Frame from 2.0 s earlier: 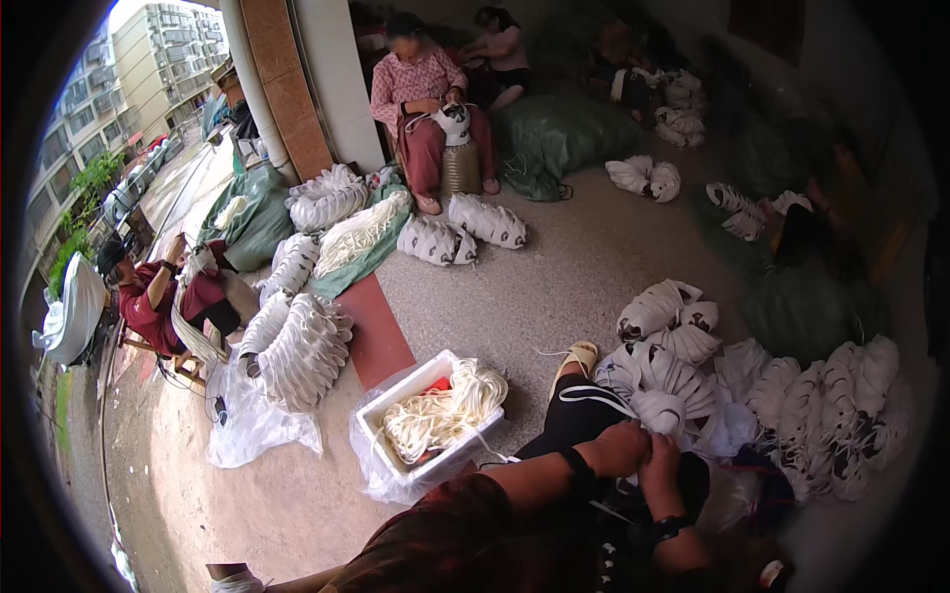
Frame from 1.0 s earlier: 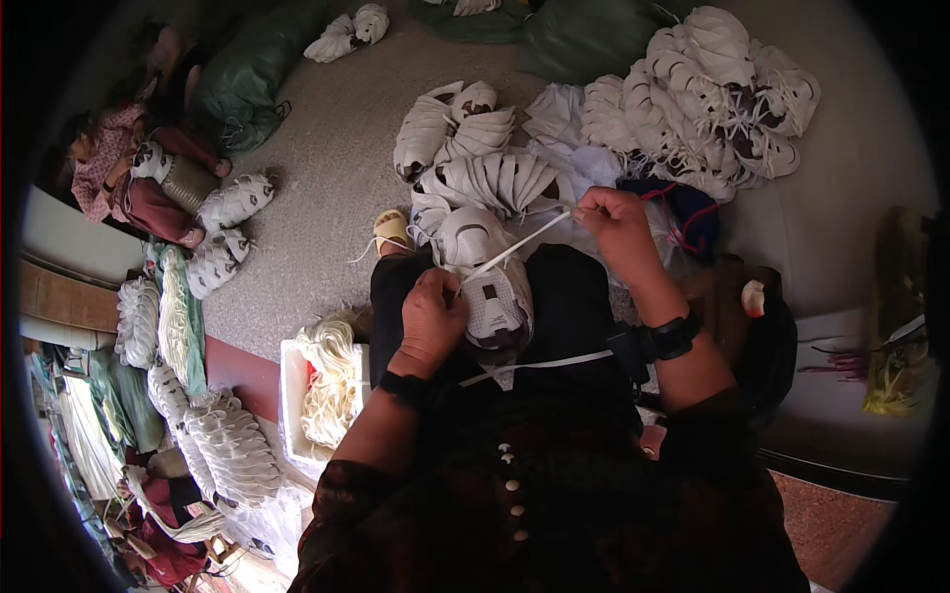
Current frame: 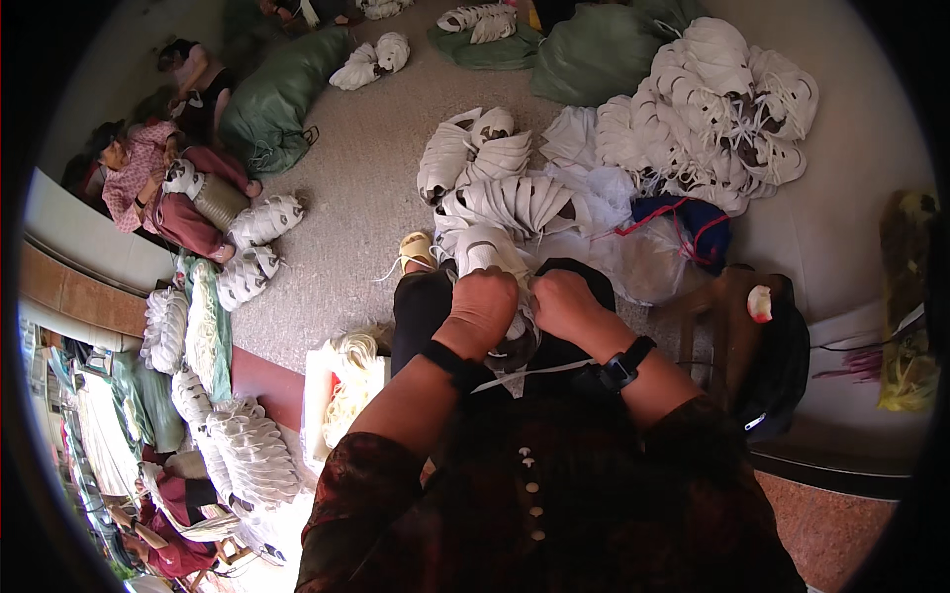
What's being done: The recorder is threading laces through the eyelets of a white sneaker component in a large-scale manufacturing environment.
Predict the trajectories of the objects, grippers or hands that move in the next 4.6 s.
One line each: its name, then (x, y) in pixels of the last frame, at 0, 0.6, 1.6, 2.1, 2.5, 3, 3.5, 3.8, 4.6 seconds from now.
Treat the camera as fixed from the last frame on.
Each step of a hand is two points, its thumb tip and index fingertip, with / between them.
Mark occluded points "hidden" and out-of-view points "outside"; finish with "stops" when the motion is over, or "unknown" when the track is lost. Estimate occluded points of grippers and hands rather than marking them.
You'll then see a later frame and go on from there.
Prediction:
white shoelace: (524, 296) (500, 290) stops
left hand: (504, 292)/(501, 293) (336, 364)/(335, 358) (484, 283)/(483, 298) (477, 279)/(463, 286) (433, 294)/(426, 299) (485, 303)/(479, 296) (466, 309)/(467, 302) (356, 334)/(357, 331) (322, 369)/(320, 377)
right hand: (540, 300)/(538, 293) (598, 284)/(597, 266) (508, 268)/(513, 273) (537, 284)/(553, 289) (616, 262)/(623, 270) (532, 292)/(525, 285) (530, 297)/(533, 293) (620, 249)/(626, 249) (711, 217)/(719, 219)

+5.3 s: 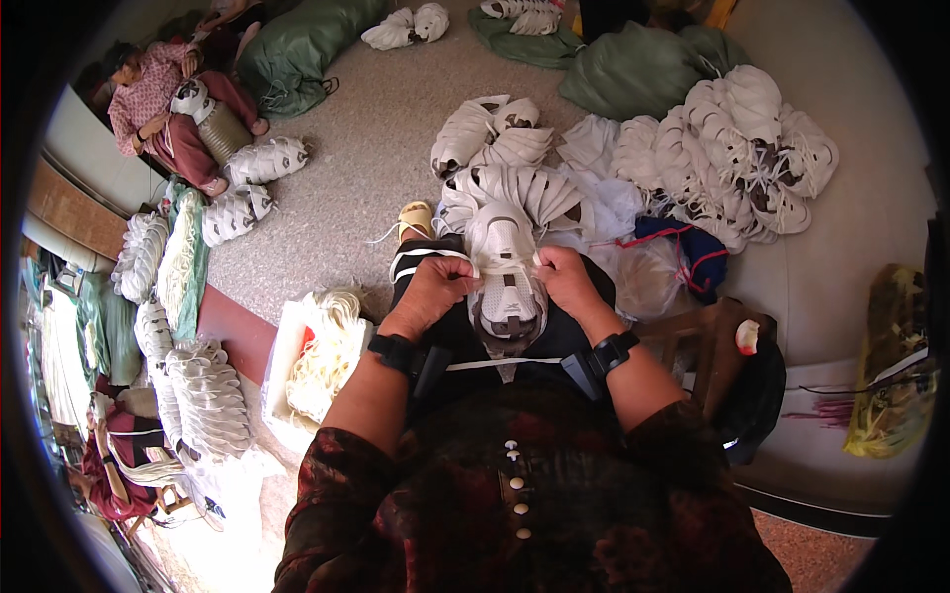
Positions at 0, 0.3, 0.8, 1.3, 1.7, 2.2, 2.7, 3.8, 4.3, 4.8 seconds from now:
white sneaker upper: (505, 282) (506, 281) (513, 260) (499, 280) (496, 278) (496, 271) (501, 260) (505, 281) (499, 277) (510, 263)
white shoelace: (505, 268) (506, 264) (524, 270) (490, 276) (484, 269) (489, 264) (490, 258) (526, 260) (499, 269) (515, 264)
left hand: (480, 285)/(474, 288) (491, 284)/(487, 287) (523, 279)/(515, 279) (470, 290)/(466, 292) (475, 270)/(474, 262) (482, 272)/(474, 267) (500, 279)/(493, 275) (519, 263)/(527, 254) (488, 276)/(488, 273) (500, 279)/(499, 274)
right hand: (535, 269)/(547, 270) (527, 270)/(537, 269) (531, 280)/(533, 278) (514, 277)/(518, 275) (495, 278)/(494, 276) (498, 279)/(497, 275) (504, 271)/(506, 271) (532, 256)/(535, 256) (514, 287)/(514, 280) (533, 281)/(530, 274)

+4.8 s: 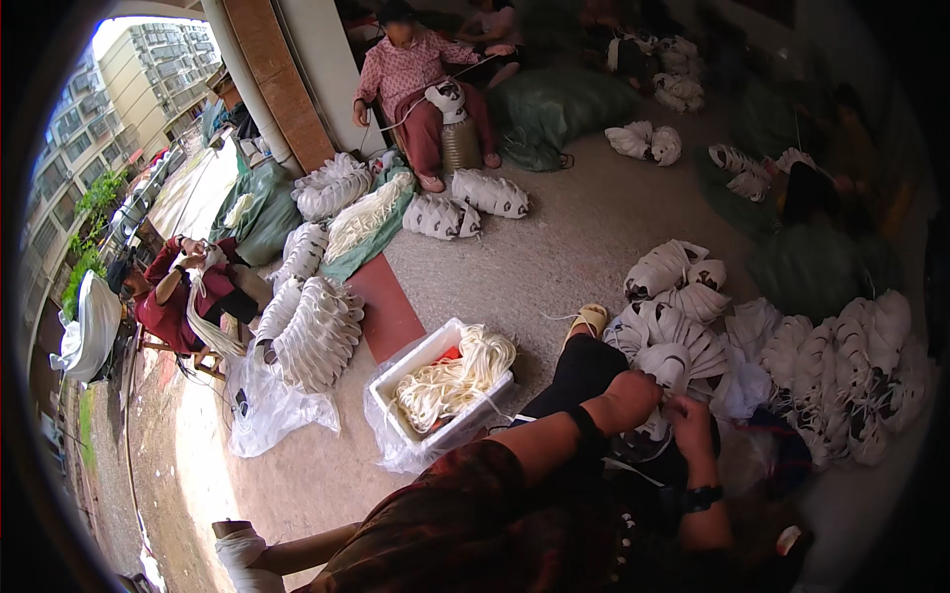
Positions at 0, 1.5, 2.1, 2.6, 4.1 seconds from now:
left hand: (647, 402)/(647, 399) (637, 400)/(632, 397) (639, 399)/(640, 397) (643, 399)/(641, 399) (642, 344)/(643, 352)
right hand: (668, 417)/(669, 410) (696, 417)/(696, 411) (694, 423)/(693, 421) (693, 423)/(692, 420) (664, 415)/(662, 415)

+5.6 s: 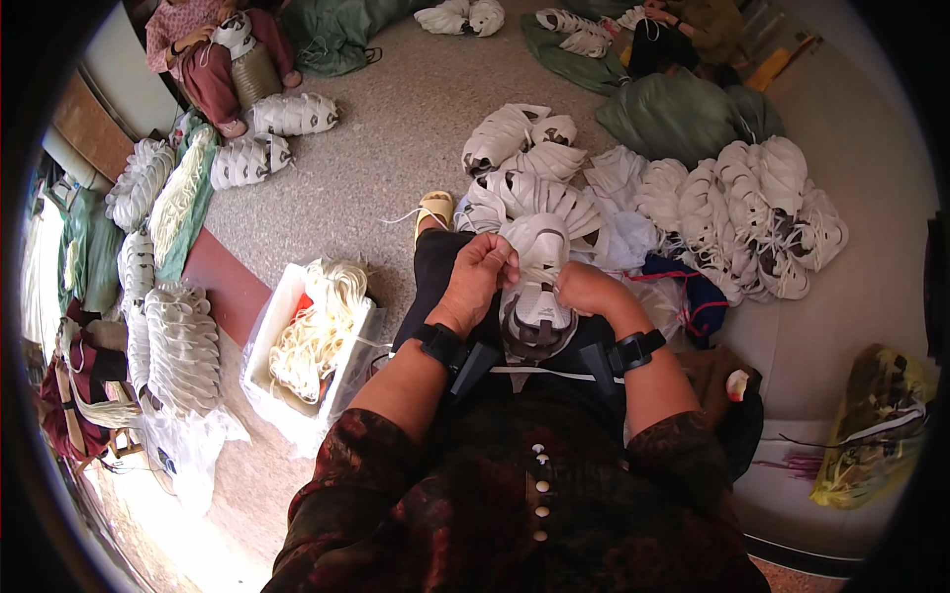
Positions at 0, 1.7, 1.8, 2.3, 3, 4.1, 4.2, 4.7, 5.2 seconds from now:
left hand: (507, 245)/(510, 252) (513, 285)/(512, 277) (506, 282)/(505, 274) (521, 254)/(519, 261) (492, 259)/(487, 246) (520, 276)/(519, 274) (522, 276)/(520, 276) (517, 275)/(516, 275) (516, 289)/(509, 283)
right hand: (562, 297)/(565, 300) (546, 291)/(552, 287) (546, 290)/(553, 287) (584, 272)/(578, 285) (574, 287)/(577, 296) (566, 283)/(571, 287) (560, 282)/(567, 289) (576, 278)/(592, 288) (588, 266)/(590, 267)

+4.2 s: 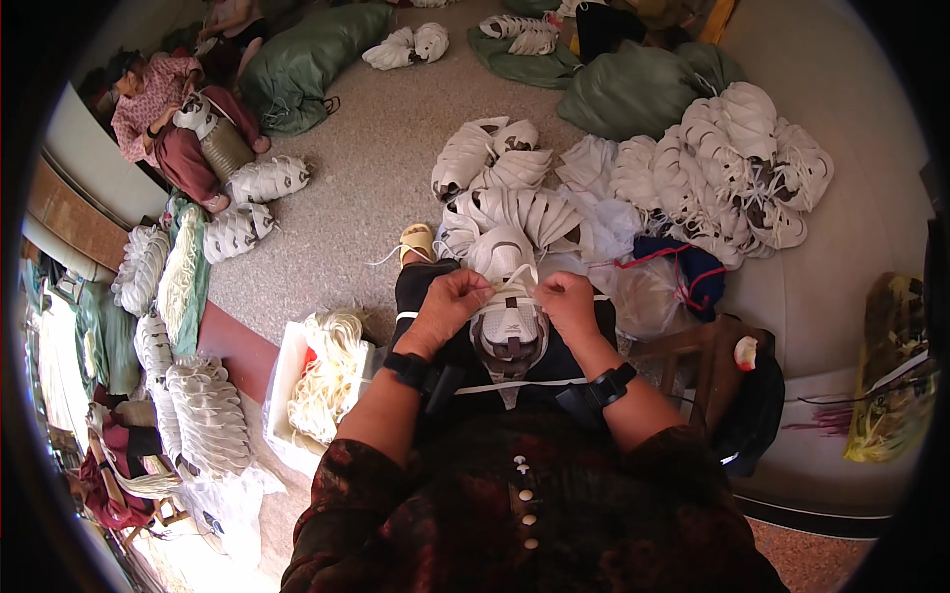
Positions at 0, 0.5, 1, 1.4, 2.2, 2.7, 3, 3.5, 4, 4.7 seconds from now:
left hand: (489, 294)/(489, 294) (484, 293)/(485, 294) (485, 307)/(478, 303) (480, 287)/(465, 286) (484, 314)/(477, 310) (465, 297)/(463, 290) (466, 296)/(464, 293) (471, 286)/(475, 279) (469, 293)/(466, 287) (384, 314)/(382, 309)
right hand: (532, 291)/(540, 296) (543, 284)/(561, 290) (555, 269)/(556, 270) (549, 292)/(556, 308) (557, 295)/(563, 309) (563, 278)/(566, 275) (560, 283)/(560, 284) (562, 285)/(562, 287) (562, 288)/(568, 294) (621, 296)/(625, 287)

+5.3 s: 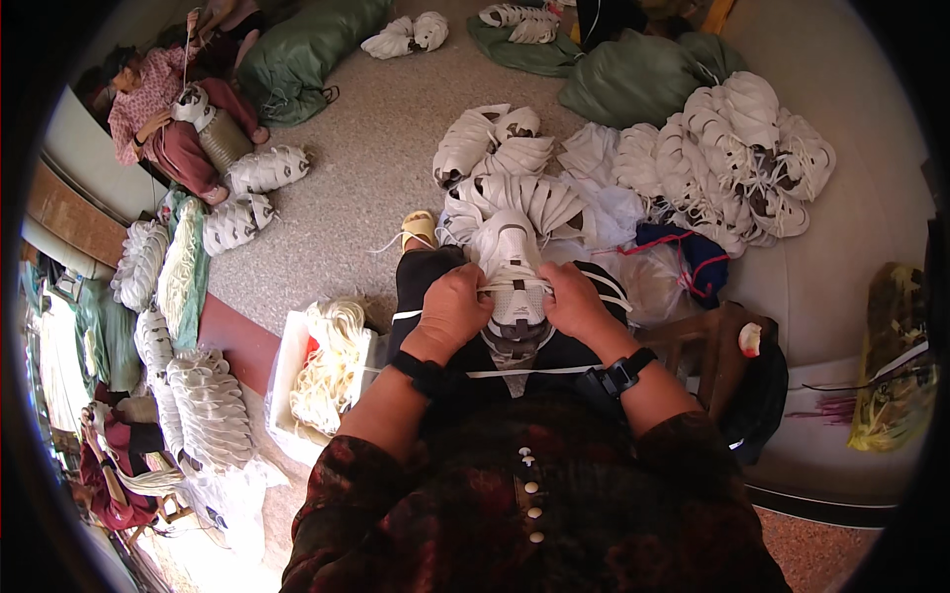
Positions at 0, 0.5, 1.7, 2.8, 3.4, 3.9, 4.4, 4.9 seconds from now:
left hand: (480, 297)/(479, 282) (501, 313)/(504, 304) (492, 290)/(495, 282) (493, 280)/(492, 274) (506, 276)/(496, 274) (500, 288)/(503, 282) (506, 283)/(506, 280) (501, 286)/(486, 283)
right hand: (548, 298)/(546, 275) (537, 287)/(543, 279) (558, 285)/(554, 271) (537, 289)/(544, 286) (554, 266)/(554, 257) (538, 277)/(547, 285) (536, 282)/(539, 284) (538, 275)/(546, 270)

